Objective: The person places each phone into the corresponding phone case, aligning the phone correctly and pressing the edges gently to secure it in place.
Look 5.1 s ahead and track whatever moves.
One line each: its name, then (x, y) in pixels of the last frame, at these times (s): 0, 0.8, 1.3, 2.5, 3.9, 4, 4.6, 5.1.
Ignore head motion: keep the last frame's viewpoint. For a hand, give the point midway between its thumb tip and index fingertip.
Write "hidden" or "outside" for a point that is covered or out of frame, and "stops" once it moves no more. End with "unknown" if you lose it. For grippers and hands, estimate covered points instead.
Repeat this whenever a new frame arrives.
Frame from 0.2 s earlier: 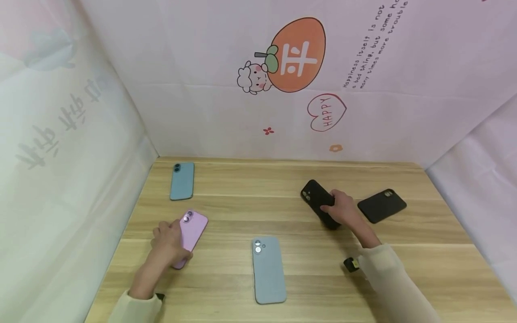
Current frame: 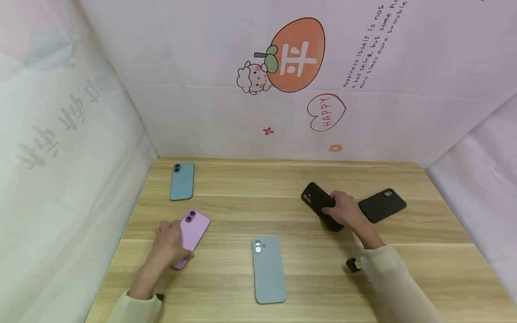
pink phone: (190, 239) (192, 237) (195, 231) (245, 233) (263, 235) (263, 236) (263, 236) (267, 242)
black phone case: (324, 206) (327, 213) (327, 214) (298, 212) (263, 224) (262, 225) (262, 229) (267, 236)
left hand: (191, 240) (193, 230) (200, 224) (250, 222) (260, 212) (261, 213) (261, 216) (268, 223)
right hand: (332, 209) (331, 210) (329, 215) (300, 208) (266, 217) (266, 218) (277, 211) (285, 203)

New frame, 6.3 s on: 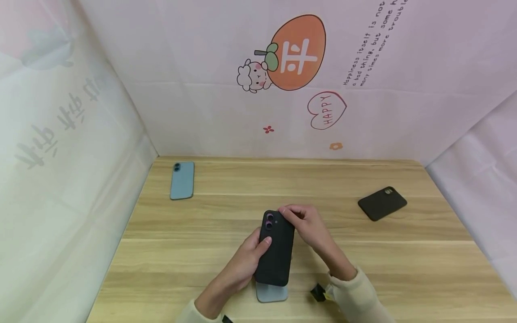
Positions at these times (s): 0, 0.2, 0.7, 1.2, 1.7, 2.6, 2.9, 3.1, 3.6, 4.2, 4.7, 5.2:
left hand: (279, 233) (279, 233) (282, 236) (285, 241) (286, 242) (285, 242) (280, 238) (280, 238) (280, 238) (281, 237) (280, 239) (276, 236)
right hand: (283, 212) (283, 213) (283, 213) (280, 217) (280, 217) (285, 219) (290, 219) (290, 220) (290, 221) (291, 220) (292, 222) (288, 226)

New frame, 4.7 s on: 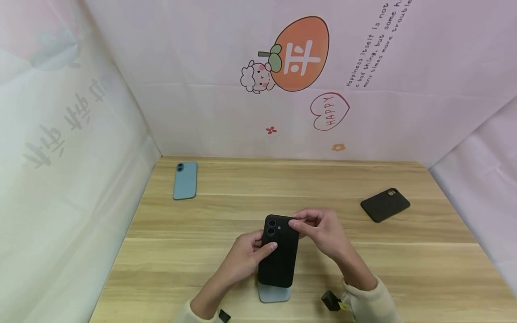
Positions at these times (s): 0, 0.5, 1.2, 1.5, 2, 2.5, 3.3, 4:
pink phone: (279, 251) (275, 244) (266, 230) (267, 234) (268, 247) (264, 231) (274, 236) (272, 235)
black phone case: (279, 251) (275, 244) (266, 230) (267, 234) (268, 247) (264, 231) (274, 236) (272, 235)
left hand: (283, 239) (278, 236) (268, 222) (266, 221) (267, 229) (255, 218) (267, 228) (265, 227)
right hand: (294, 223) (290, 227) (282, 245) (284, 249) (289, 257) (290, 237) (301, 222) (299, 223)

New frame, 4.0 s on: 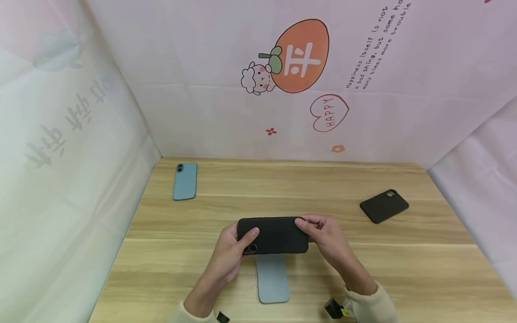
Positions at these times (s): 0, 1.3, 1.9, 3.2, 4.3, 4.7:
pink phone: (272, 235) (266, 229) (267, 232) (268, 246) (237, 262) (235, 262)
black phone case: (272, 235) (266, 229) (267, 232) (268, 246) (237, 262) (235, 262)
left hand: (265, 228) (257, 221) (259, 223) (266, 238) (237, 255) (234, 255)
right hand: (298, 224) (291, 239) (293, 246) (280, 248) (253, 262) (251, 258)

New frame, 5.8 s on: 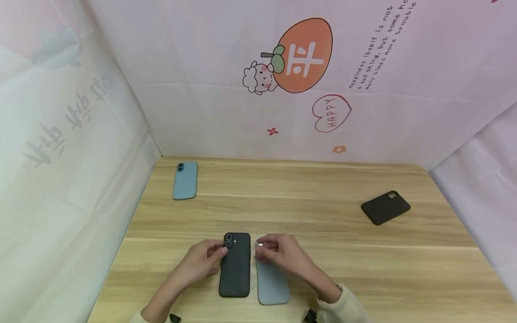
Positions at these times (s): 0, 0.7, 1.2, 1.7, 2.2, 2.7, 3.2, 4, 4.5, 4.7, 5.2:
light blue phone: (185, 180) (185, 180) (185, 180) (185, 181) (185, 180) (187, 181) (190, 180) (192, 183) (194, 185) stops
black phone case: (385, 207) (385, 207) (385, 207) (386, 208) (386, 204) (388, 206) (390, 207) (384, 201) (378, 199) (373, 199) (363, 199)
left hand: (230, 246) (202, 215) (187, 195) (184, 185) (193, 183) (192, 183) (194, 181) (194, 181) stops
right hand: (262, 247) (343, 211) (389, 217) (395, 215) (392, 203) (395, 204) (397, 205) (394, 197) (384, 193) (378, 192) (366, 197)

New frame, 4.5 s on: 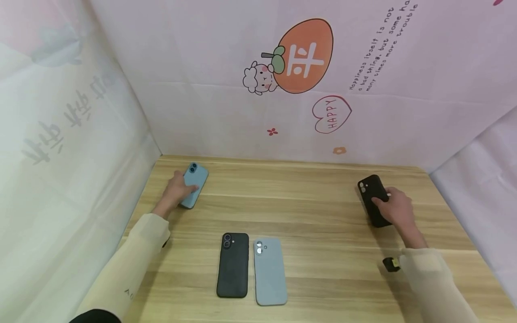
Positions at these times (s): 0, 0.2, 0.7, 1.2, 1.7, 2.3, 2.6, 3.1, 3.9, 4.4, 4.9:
light blue phone: (193, 185) (194, 186) (195, 189) (202, 188) (223, 195) (249, 212) (253, 218) (258, 221) (263, 226) (267, 229) (270, 231)
black phone case: (377, 201) (372, 201) (362, 201) (353, 201) (332, 200) (307, 204) (300, 208) (290, 211) (277, 218) (272, 220) (271, 222)
left hand: (194, 180) (195, 180) (197, 180) (206, 181) (227, 182) (254, 198) (258, 204) (261, 207) (263, 208) (268, 210) (273, 212)
right hand: (384, 195) (378, 194) (366, 199) (356, 197) (334, 193) (309, 197) (302, 199) (293, 202) (279, 208) (274, 212) (274, 212)

